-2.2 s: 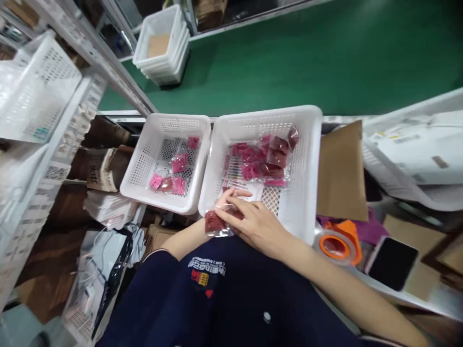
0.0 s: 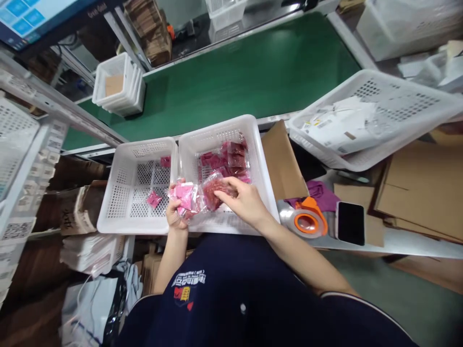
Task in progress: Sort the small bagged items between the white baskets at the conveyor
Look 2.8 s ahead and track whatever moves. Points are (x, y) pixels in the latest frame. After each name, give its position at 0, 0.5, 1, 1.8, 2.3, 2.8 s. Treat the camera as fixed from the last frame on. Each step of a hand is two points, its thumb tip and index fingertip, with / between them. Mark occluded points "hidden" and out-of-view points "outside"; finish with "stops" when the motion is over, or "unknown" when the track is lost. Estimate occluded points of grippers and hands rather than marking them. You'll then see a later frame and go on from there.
bunch of pink bagged items: (185, 199) (190, 201) (199, 204) (194, 198) (196, 194) (208, 206)
dark red bagged item: (215, 190) (233, 161) stops
left hand: (183, 200)/(177, 187) (188, 197)/(184, 186) (197, 194)/(202, 193) (192, 192)/(202, 187) (193, 189)/(201, 185) (211, 203)/(208, 190)
right hand: (215, 192)/(216, 186) (211, 206)/(200, 190) (209, 212)/(203, 210) (211, 229)/(209, 228) (226, 209)/(220, 188) (216, 217)/(214, 222)

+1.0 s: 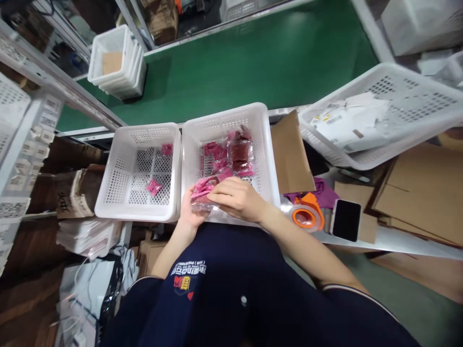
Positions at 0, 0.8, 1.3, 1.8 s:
bunch of pink bagged items: (205, 192) (199, 186) (201, 182) (214, 195)
left hand: (200, 183)/(206, 182) (195, 181)/(207, 176) (196, 178)/(205, 173) (215, 193)/(212, 179)
right hand: (213, 201)/(207, 199) (214, 218)/(212, 218) (232, 199)/(228, 177) (221, 206)/(218, 211)

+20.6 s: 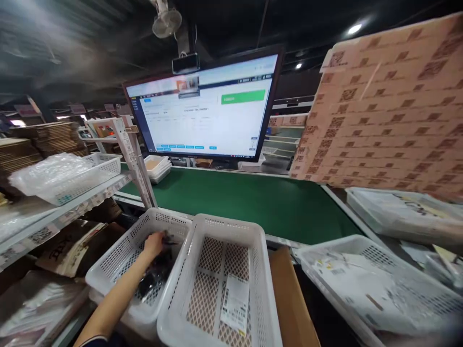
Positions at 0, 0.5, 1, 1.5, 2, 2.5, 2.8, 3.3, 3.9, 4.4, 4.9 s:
bunch of black bagged items: (161, 258) (195, 269) (193, 295) (200, 327) (201, 305) (231, 266) stops
black bagged item: hidden hidden (243, 266) (222, 256) (234, 251) stops
bunch of black bagged items: (148, 284) (148, 284) (148, 284) (148, 284) (148, 284) (148, 284) (148, 284) (157, 273) (212, 295) (207, 285) (201, 294)
left hand: (172, 241)/(165, 240) (192, 265)/(189, 264) (195, 288)/(188, 290) (203, 308)/(209, 293) (205, 294)/(204, 284) (191, 269)/(209, 275) (171, 255)/(173, 232) (159, 267)/(166, 256) (208, 297)/(208, 283) (201, 284)/(197, 275) (199, 286)/(196, 274)

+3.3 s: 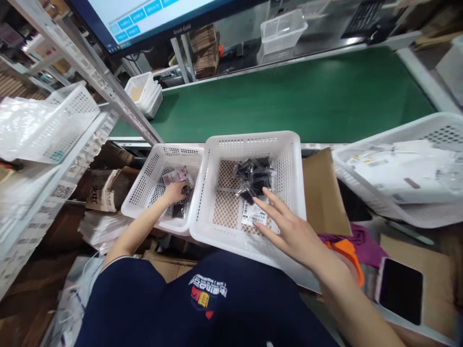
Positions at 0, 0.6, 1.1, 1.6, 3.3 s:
bunch of black bagged items: (181, 200) (239, 215) (231, 206) (226, 215) (244, 201)
left hand: (182, 196)/(186, 186) (234, 216)/(231, 203) (224, 204)/(218, 197) (222, 208)/(217, 197) (179, 177)/(170, 174)
right hand: (258, 221)/(253, 200) (238, 211)/(238, 203) (245, 210)/(247, 203) (234, 199)/(233, 182) (321, 236)/(327, 208)

